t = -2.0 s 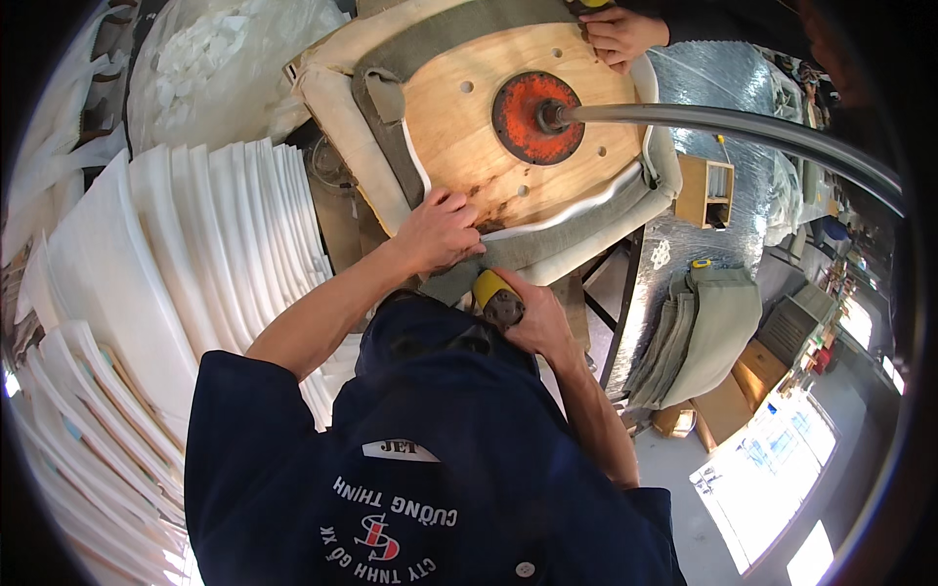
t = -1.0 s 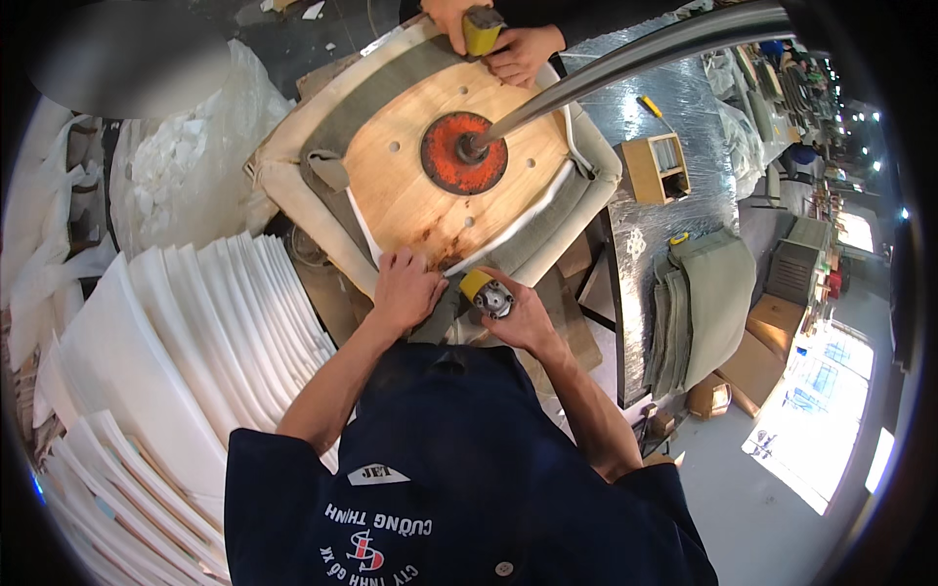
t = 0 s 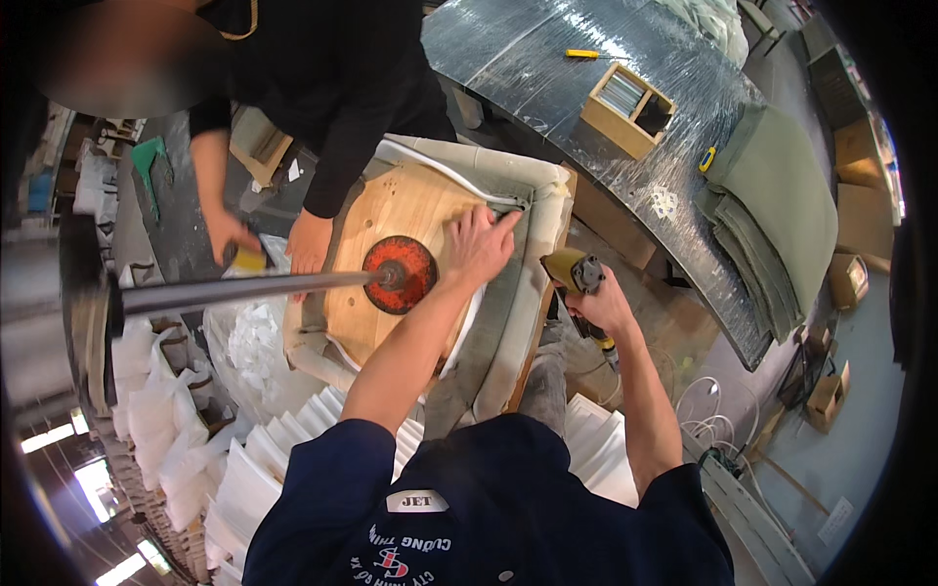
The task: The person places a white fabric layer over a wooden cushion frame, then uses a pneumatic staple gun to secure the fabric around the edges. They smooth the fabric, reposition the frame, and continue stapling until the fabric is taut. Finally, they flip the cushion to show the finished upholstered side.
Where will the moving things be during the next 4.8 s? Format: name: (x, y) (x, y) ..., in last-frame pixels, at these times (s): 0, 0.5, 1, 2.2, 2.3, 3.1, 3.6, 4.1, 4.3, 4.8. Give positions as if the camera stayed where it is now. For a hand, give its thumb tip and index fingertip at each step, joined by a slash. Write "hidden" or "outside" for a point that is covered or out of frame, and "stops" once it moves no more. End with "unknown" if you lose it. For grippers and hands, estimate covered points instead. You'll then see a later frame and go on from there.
yellow pneumatic staple gun: (575, 274) (531, 191) (541, 198) (535, 275) (533, 282) (507, 341) (495, 359) (486, 373) (485, 381) (508, 387)
left hand: (504, 239)/(513, 217) (516, 251)/(514, 221) (546, 300)/(533, 254) (497, 311)/(478, 276) (494, 312)/(475, 279) (477, 332)/(461, 303) (478, 348)/(462, 317) (476, 351)/(461, 318) (473, 352)/(460, 321) (454, 414)/(455, 399)
right hand: (567, 296)/(562, 279) (538, 211)/(539, 211) (539, 225)/(540, 219) (531, 300)/(529, 289) (529, 307)/(527, 297) (506, 366)/(496, 329) (495, 379)/(485, 346) (484, 395)/(474, 363) (484, 400)/(472, 367) (509, 407)/(492, 369)

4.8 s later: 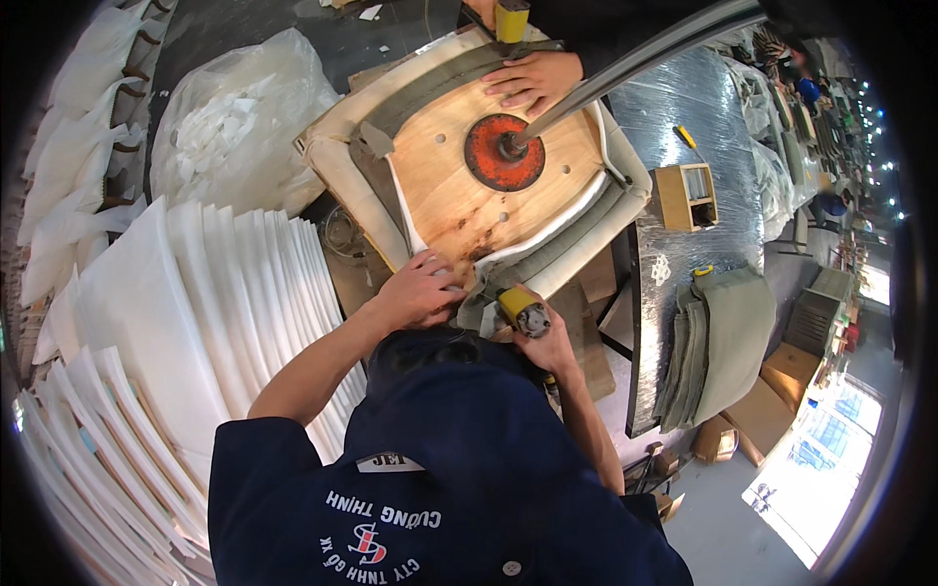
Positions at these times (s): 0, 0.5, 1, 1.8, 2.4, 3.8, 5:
yellow pneumatic staple gun: (523, 312) (551, 291) (553, 296) (548, 311) (524, 326) (506, 314) (495, 290)
left hand: (449, 309)/(460, 295) (459, 310)/(462, 305) (465, 315)/(465, 305) (457, 319)/(477, 310) (456, 321)/(474, 303) (458, 324)/(464, 305) (466, 326)/(467, 317)
right hand: (513, 331)/(517, 288) (537, 307)/(533, 280) (537, 310)/(538, 276) (548, 326)/(539, 282) (524, 338)/(512, 302) (509, 330)/(492, 290) (510, 305)/(482, 268)

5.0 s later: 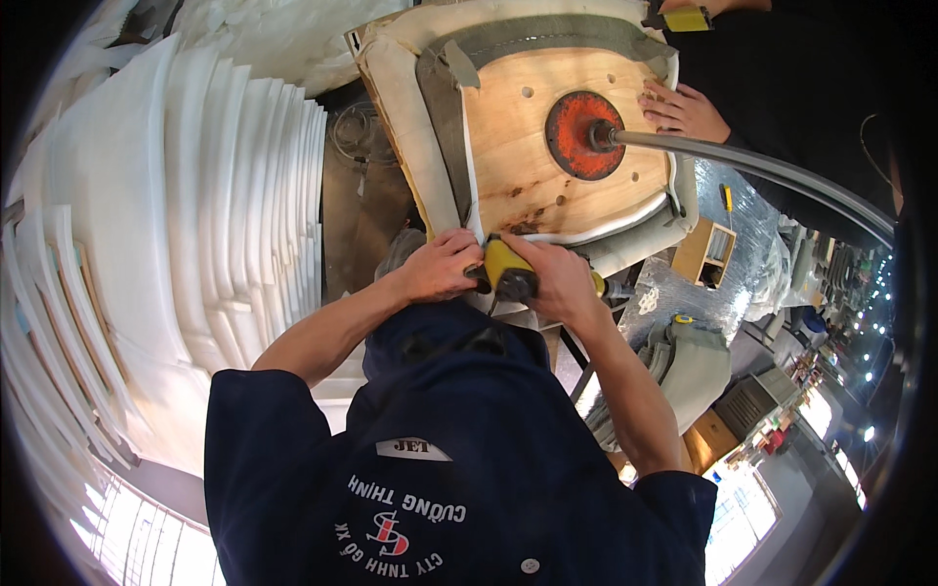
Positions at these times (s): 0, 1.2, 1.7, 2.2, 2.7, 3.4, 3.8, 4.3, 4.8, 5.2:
yellow pneumatic staple gun: (511, 271) (509, 351) (487, 337) (477, 328) (491, 323) (521, 307) (534, 312) (529, 308) (507, 318) (536, 320)
wooden cushion frame with gray fabric: (548, 144) (575, 160) (571, 174) (567, 169) (570, 164) (581, 169) (590, 176) stops
left hand: (459, 289)/(465, 282) (532, 281)/(534, 275) (526, 289)/(531, 285) (524, 284)/(530, 281) (544, 275)/(544, 269) (545, 276)/(543, 267) (555, 280)/(552, 274) (556, 277)/(558, 270) (546, 275)/(549, 267) (550, 275)/(557, 277)
right hand: (519, 292)/(507, 243) (492, 363)/(526, 337) (472, 335)/(512, 330) (463, 327)/(501, 323) (461, 324)/(520, 325) (511, 305)/(532, 307) (523, 307)/(546, 311) (516, 315)/(541, 308) (496, 320)/(522, 312) (528, 318)/(548, 309)

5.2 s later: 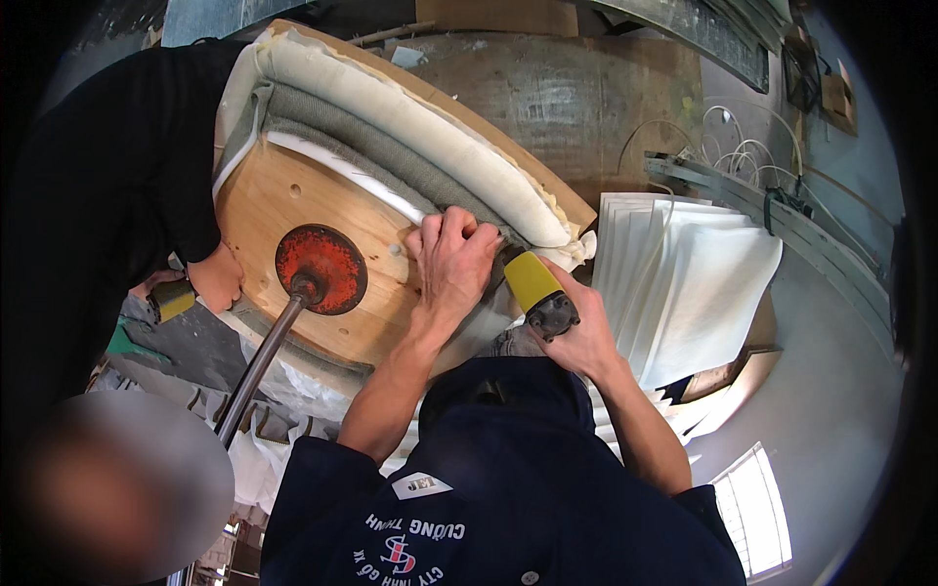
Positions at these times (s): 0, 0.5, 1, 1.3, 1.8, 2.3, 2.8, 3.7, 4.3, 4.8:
yellow pneumatic staple gun: (541, 294) (531, 290) (532, 279) (528, 299) (518, 296) (531, 284) (554, 281) (559, 245) (521, 227) (513, 232)
left hand: (494, 243)/(493, 241) (490, 243)/(495, 236) (493, 240)/(497, 238) (496, 237)/(495, 235) (498, 225)/(493, 220) (499, 213)/(490, 209) (485, 195)/(478, 188) (514, 290)/(516, 242) (504, 283)/(494, 230) (498, 283)/(477, 230)
right hand: (531, 317)/(534, 260) (524, 311)/(529, 254) (521, 308)/(526, 242) (520, 319)/(525, 258) (511, 323)/(516, 255) (530, 312)/(530, 249) (550, 301)/(547, 248) (544, 268)/(544, 254) (517, 256)/(515, 238) (515, 264)/(519, 253)

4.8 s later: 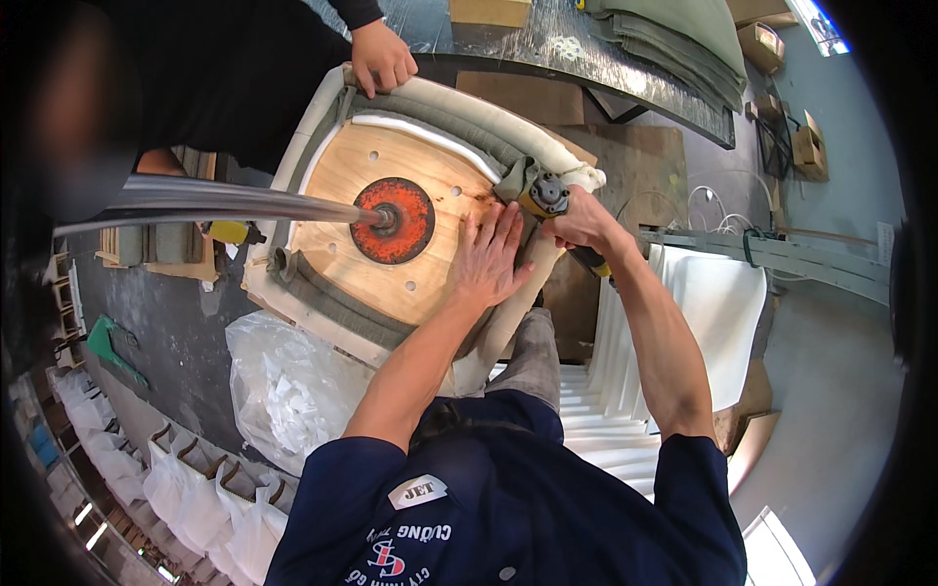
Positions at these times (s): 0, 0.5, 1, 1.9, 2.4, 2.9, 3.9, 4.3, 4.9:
yellow pneumatic staple gun: (548, 202) (537, 225) (524, 261) (528, 270) (513, 294) (501, 316) (514, 336) (505, 336) (587, 363)
left hand: (530, 266)/(516, 216) (523, 267)/(502, 216) (511, 272)/(484, 224) (525, 314)/(501, 269) (518, 328)/(489, 281) (508, 338)/(482, 290) (474, 354)/(466, 317) (476, 352)/(467, 317) (468, 349)/(468, 319)
right hand: (550, 226)/(551, 224) (536, 248)/(538, 238) (523, 280)/(521, 260) (530, 284)/(527, 271) (522, 303)/(508, 274) (512, 330)/(500, 298) (521, 352)/(506, 317) (516, 348)/(499, 312) (587, 370)/(582, 330)

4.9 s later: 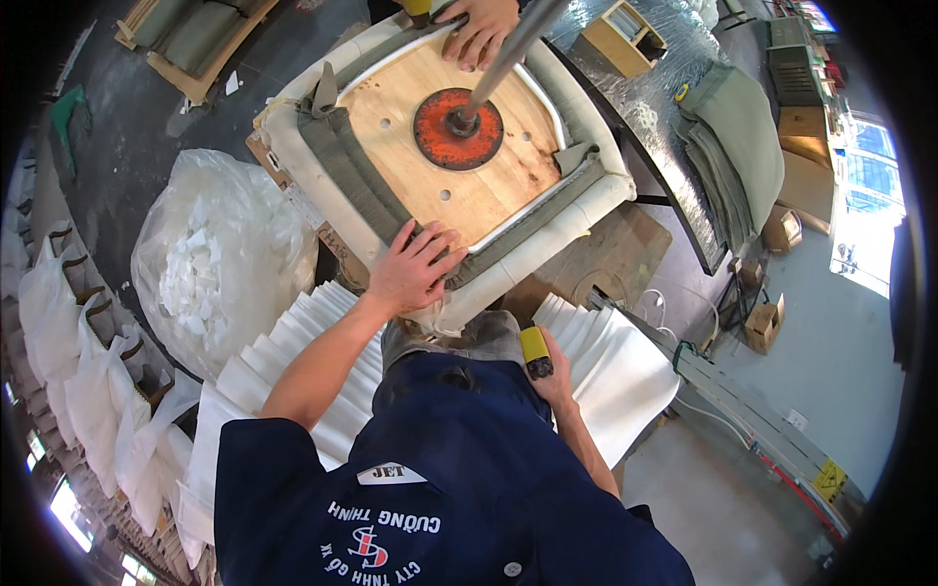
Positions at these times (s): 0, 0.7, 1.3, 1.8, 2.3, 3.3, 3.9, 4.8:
yellow pneumatic staple gun: (536, 353) (584, 376) (625, 319) (695, 290) (689, 197) (677, 112) (688, 126) (688, 126)
wooden cushion frame with gray fabric: (451, 154) (448, 143) (447, 119) stops
left hand: (440, 280)/(461, 251) (527, 271)/(537, 238) (618, 249)/(621, 243) (656, 181)/(654, 177) (624, 162)/(610, 159) (618, 157)/(614, 168) (618, 133)/(611, 134) (638, 148)/(628, 150)
right hand: (526, 363)/(539, 325) (556, 373)/(569, 356) (590, 323)/(594, 317) (658, 292)/(657, 292) (661, 209)/(668, 212) (643, 127)/(646, 109) (697, 169)/(691, 167) (706, 161)/(695, 159)

